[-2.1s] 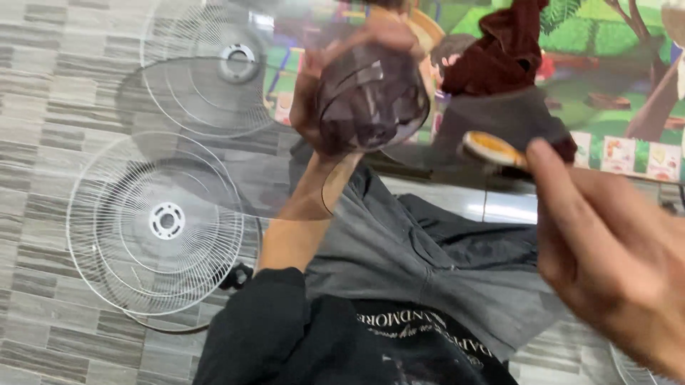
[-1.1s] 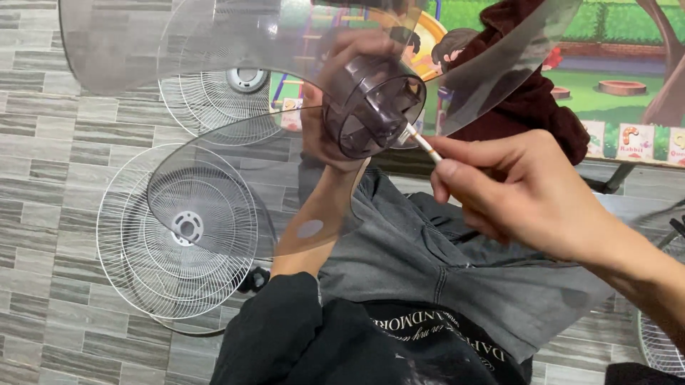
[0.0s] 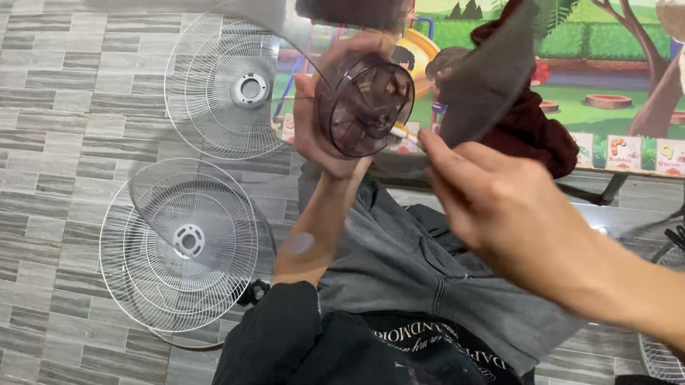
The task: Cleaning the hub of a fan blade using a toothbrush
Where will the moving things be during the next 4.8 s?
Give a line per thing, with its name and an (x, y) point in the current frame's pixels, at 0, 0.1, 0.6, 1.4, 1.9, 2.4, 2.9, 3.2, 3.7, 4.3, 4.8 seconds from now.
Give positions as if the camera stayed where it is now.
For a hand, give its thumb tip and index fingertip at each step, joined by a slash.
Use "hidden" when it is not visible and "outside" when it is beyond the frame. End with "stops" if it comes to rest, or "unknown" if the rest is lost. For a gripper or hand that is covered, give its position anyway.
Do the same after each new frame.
translucent gray fan blade: (366, 105) (362, 96) (415, 100) (423, 80) (373, 68) (410, 84) (350, 73) (352, 94) (377, 102) (346, 87) (397, 110)
orange and white toothbrush: (423, 143) (438, 149) (459, 140) (460, 128) (488, 119) (453, 123) (567, 95) (530, 134) (459, 150) (516, 121) (490, 132)
left hand: (294, 81)/(371, 46) (292, 65)/(373, 39) (379, 54)/(425, 52) (410, 66)/(402, 31) (367, 57)/(360, 35) (404, 71)/(392, 37) (305, 59)/(319, 23) (295, 54)/(355, 36) (333, 73)/(381, 38) (308, 38)/(377, 33) (361, 48)/(434, 66)
right hand: (440, 179)/(426, 129) (473, 175)/(441, 137) (515, 150)/(462, 121) (512, 135)/(464, 113) (524, 129)/(489, 94) (490, 126)/(442, 100) (577, 119)/(565, 82) (549, 154)/(532, 124) (485, 136)/(441, 116) (541, 140)/(518, 96) (538, 114)/(454, 120)

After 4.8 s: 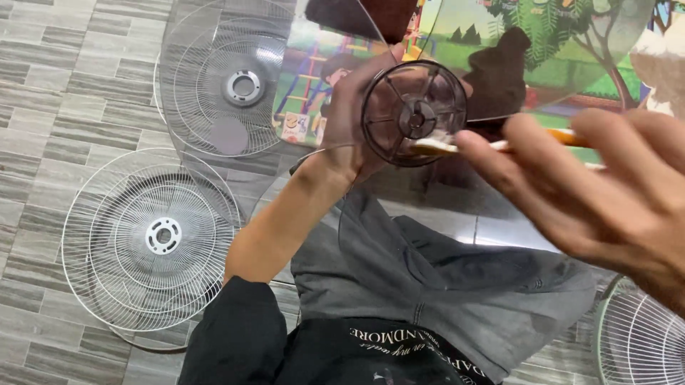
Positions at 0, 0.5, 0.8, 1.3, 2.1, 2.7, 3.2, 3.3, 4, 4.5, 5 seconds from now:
translucent gray fan blade: (414, 113) (410, 132) (408, 137) (414, 152) (403, 139) (407, 142) (363, 131) (360, 135) (386, 145) (386, 184) (390, 193)
orange and white toothbrush: (501, 144) (577, 140) (576, 163) (533, 180) (527, 168) (471, 153) (551, 191) (523, 176) (541, 180) (523, 170) (549, 155)
left hand: (388, 48)/(455, 75) (387, 67)/(459, 93) (368, 76)/(450, 91) (393, 102)/(450, 111) (365, 112)/(419, 94) (374, 114)/(427, 94) (323, 77)/(388, 70) (327, 79)/(390, 73) (367, 111)/(398, 111) (370, 130)/(423, 155) (368, 148)/(423, 166)
right hand: (548, 132)/(469, 130) (586, 152)/(587, 118) (603, 176)/(591, 139) (573, 200)/(539, 165) (535, 194)/(521, 151) (492, 191)/(470, 146) (536, 191)/(539, 170) (511, 180)/(513, 152) (476, 171)/(519, 180) (492, 165)/(507, 169) (549, 163)/(536, 143)

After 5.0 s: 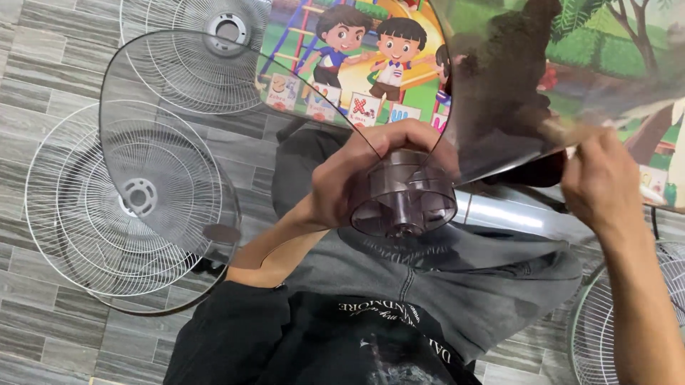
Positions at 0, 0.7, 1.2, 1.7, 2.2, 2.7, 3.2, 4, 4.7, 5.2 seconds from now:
translucent gray fan blade: (402, 197) (412, 117) (388, 104) (368, 104) (376, 113) (390, 114) (379, 111) (375, 125) (403, 103) (383, 101)
orange and white toothbrush: (578, 141) (494, 163) (478, 160) (476, 147) (464, 156) (469, 151) (464, 145) (445, 152) (496, 136) (504, 138)
left hand: (380, 143)/(444, 165) (377, 68)/(436, 61) (399, 124)/(374, 52) (323, 83)/(345, 40) (312, 93)/(355, 60) (332, 104)/(380, 46) (315, 107)/(375, 49) (350, 145)/(372, 70) (337, 76)/(412, 32) (317, 65)/(402, 19)
right hand: (577, 151)/(565, 127) (502, 168)/(504, 143) (497, 161)/(502, 137) (514, 188)/(509, 113) (505, 167)/(495, 117) (512, 180)/(503, 123) (499, 171)/(487, 115) (453, 168)/(426, 182) (538, 130)/(523, 88) (516, 158)/(490, 167)

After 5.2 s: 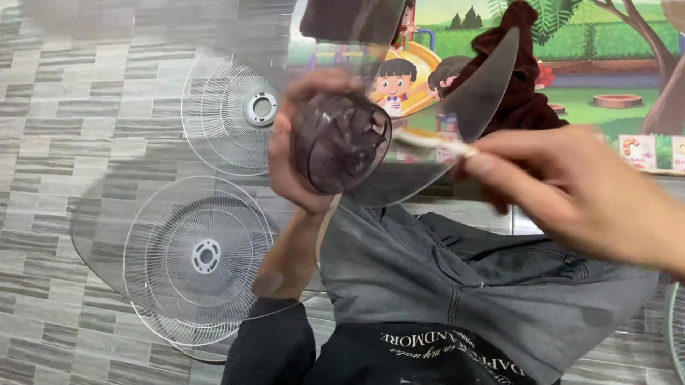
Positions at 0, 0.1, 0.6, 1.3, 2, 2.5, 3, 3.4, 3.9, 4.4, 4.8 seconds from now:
translucent gray fan blade: (340, 142) (342, 127) (410, 117) (404, 119) (420, 128) (385, 135) (353, 162) (349, 159) (342, 162) (308, 138) (357, 160)
orange and white toothbrush: (466, 151) (496, 136) (498, 131) (525, 136) (489, 149) (481, 173) (592, 165) (556, 182) (550, 186) (596, 187) (565, 170)
left hand: (286, 126)/(339, 84) (289, 109)/(343, 69) (390, 72)/(418, 74) (367, 78)/(410, 81) (400, 84)/(435, 110) (349, 96)/(406, 89) (322, 131)/(378, 129) (314, 132)/(371, 118) (307, 138)/(336, 148) (261, 114)/(308, 99) (328, 122)/(358, 123)
right hand: (478, 166)/(462, 178) (500, 147)/(492, 138) (505, 111)/(522, 101) (541, 135)/(537, 136) (516, 154)/(522, 138) (487, 182)/(478, 219) (591, 171)/(587, 169) (495, 183)/(541, 138) (516, 168)/(531, 167) (509, 152)/(558, 170) (527, 164)/(552, 146)

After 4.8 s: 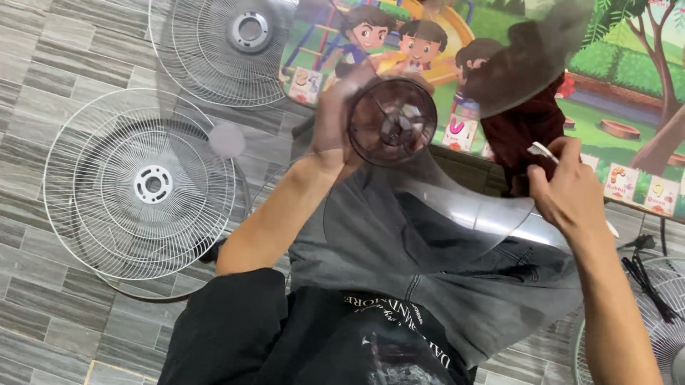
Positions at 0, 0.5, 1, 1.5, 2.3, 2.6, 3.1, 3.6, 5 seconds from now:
translucent gray fan blade: (392, 121) (441, 170) (432, 136) (408, 153) (398, 153) (408, 137) (416, 138) (425, 147) (418, 132)
orange and white toothbrush: (567, 176) (629, 186) (494, 227) (477, 249) (448, 279) (474, 280) (475, 197) (462, 216) (454, 187)
left hand: (370, 65)/(405, 76) (440, 112)/(476, 143) (387, 81)/(438, 101) (371, 98)/(448, 112) (372, 101)/(437, 124) (369, 87)/(438, 103) (363, 84)/(447, 84) (404, 118)/(446, 86) (370, 111)/(440, 86)
right hand: (533, 164)/(560, 151) (667, 140)/(625, 133) (517, 198)/(500, 199) (495, 223)/(483, 223) (471, 263)/(448, 265) (464, 282)/(467, 263) (483, 213)/(483, 178) (467, 231)/(458, 196) (477, 241)/(474, 170)

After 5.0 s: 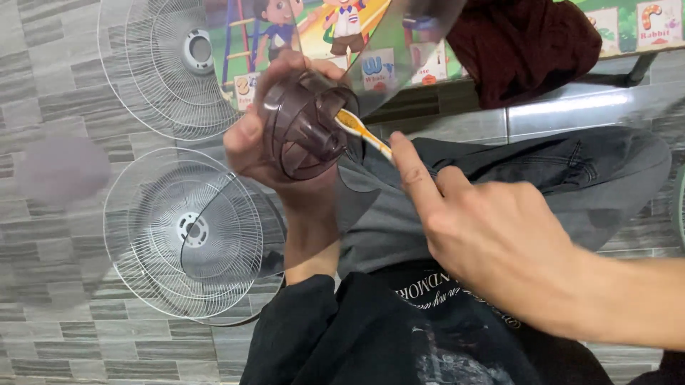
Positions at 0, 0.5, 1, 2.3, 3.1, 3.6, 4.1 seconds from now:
translucent gray fan blade: (308, 123) (291, 123) (286, 155) (277, 136) (310, 105) (296, 100) (306, 112)
orange and white toothbrush: (392, 156) (387, 162) (378, 178) (436, 163) (548, 57) (552, 38) (564, 34)
left hand: (252, 123)/(295, 67) (226, 119)/(252, 69) (217, 164)/(243, 113) (207, 139)/(221, 91) (253, 98)/(268, 70) (248, 90)/(273, 65) (255, 94)/(290, 57)
right hand: (441, 204)/(405, 129) (400, 180)/(359, 151) (438, 213)/(385, 144) (470, 197)/(442, 162) (486, 48)/(551, 61) (488, 42)/(547, 21) (479, 23)/(536, 32)

